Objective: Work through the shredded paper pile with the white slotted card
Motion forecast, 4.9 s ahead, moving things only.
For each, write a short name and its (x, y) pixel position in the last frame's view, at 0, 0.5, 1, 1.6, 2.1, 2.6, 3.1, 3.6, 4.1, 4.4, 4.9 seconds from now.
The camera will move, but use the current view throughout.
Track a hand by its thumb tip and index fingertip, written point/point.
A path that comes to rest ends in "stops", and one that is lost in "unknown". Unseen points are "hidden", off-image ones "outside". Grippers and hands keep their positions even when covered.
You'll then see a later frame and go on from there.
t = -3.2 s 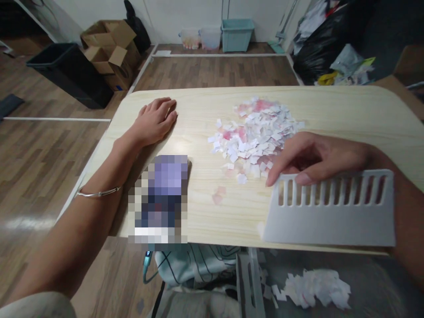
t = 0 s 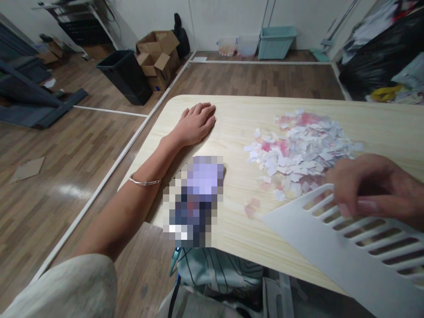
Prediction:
white slotted plastic card: (354, 250) (357, 245) (360, 241) (358, 243) (359, 250) (353, 256) (346, 253) (344, 250) (355, 250) (352, 264) (347, 256)
right hand: (313, 193)/(306, 188) (334, 192)/(338, 200) (351, 195)/(364, 210) (346, 192)/(358, 204) (354, 198)/(364, 213) (334, 200)/(339, 212) (327, 195)/(315, 193) (329, 203)/(309, 196) (324, 201)/(310, 192) (324, 209)/(303, 207) (326, 207)/(308, 201)

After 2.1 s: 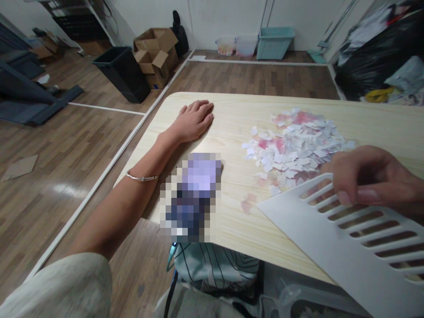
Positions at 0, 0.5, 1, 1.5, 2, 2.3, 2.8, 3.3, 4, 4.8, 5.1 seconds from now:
white slotted plastic card: (349, 239) (343, 245) (337, 243) (335, 240) (345, 240) (342, 253) (338, 246) (313, 260) (321, 242) (309, 264) (316, 280)
right hand: (345, 190)/(354, 205) (326, 192)/(331, 205) (320, 188)/(309, 187) (322, 195)/(303, 190) (317, 194)/(304, 187) (317, 202)/(297, 201) (319, 199)/(303, 196) (289, 214)/(269, 211) (300, 198)/(275, 190) (284, 216)/(258, 205) (288, 232)/(257, 218)

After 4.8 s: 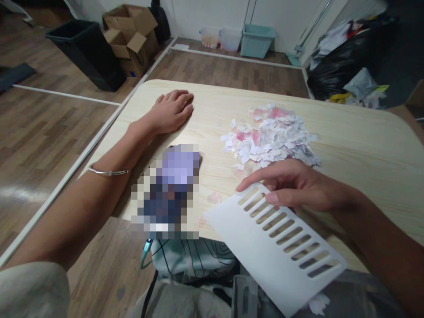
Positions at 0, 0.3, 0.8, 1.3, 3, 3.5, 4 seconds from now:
white slotted plastic card: (274, 241) (278, 254) (282, 258) (279, 265) hidden hidden (343, 237)
right hand: (254, 201)/(233, 193) (257, 215)/(232, 206) (256, 216)/(231, 210) (254, 226)/(225, 220) unknown

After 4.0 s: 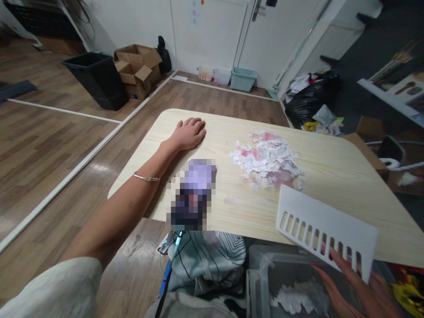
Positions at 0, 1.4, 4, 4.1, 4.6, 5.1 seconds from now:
white slotted plastic card: (326, 228) (309, 203) (301, 221) (296, 205) (302, 198) (320, 201)
right hand: (327, 266)/(317, 253) (306, 231)/(311, 222) (293, 184)/(290, 176) (279, 177)/(276, 161) (285, 171)/(272, 163) (297, 173)/(281, 169)

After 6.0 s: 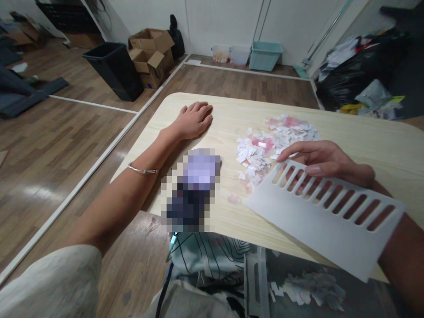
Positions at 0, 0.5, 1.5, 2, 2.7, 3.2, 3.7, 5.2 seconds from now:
white slotted plastic card: (323, 215) (324, 224) (317, 222) (317, 221) (318, 221) (315, 219) (315, 220) (311, 221)
right hand: (293, 172)/(278, 161) (291, 184)/(278, 170) (288, 179)/(271, 170) (285, 184)/(272, 170) (285, 182)/(274, 169) (284, 180)/(272, 169) (282, 180)/(271, 168) (280, 184)/(268, 171)

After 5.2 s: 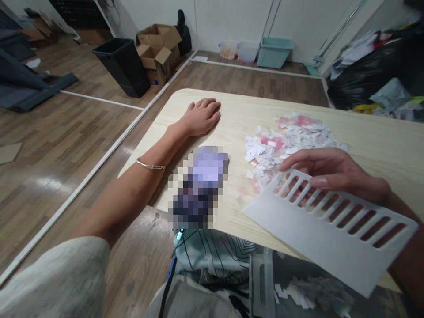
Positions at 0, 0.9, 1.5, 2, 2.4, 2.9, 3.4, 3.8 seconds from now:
white slotted plastic card: (329, 225) (328, 219) (330, 219) (328, 217) (328, 215) (328, 217) (327, 215) (332, 219)
right hand: (295, 185)/(281, 171) (296, 176)/(284, 161) (296, 175)/(283, 161) (302, 175)/(287, 160) (298, 174)/(284, 159) (296, 172)/(287, 157) (297, 176)/(289, 158) (305, 178)/(287, 164)

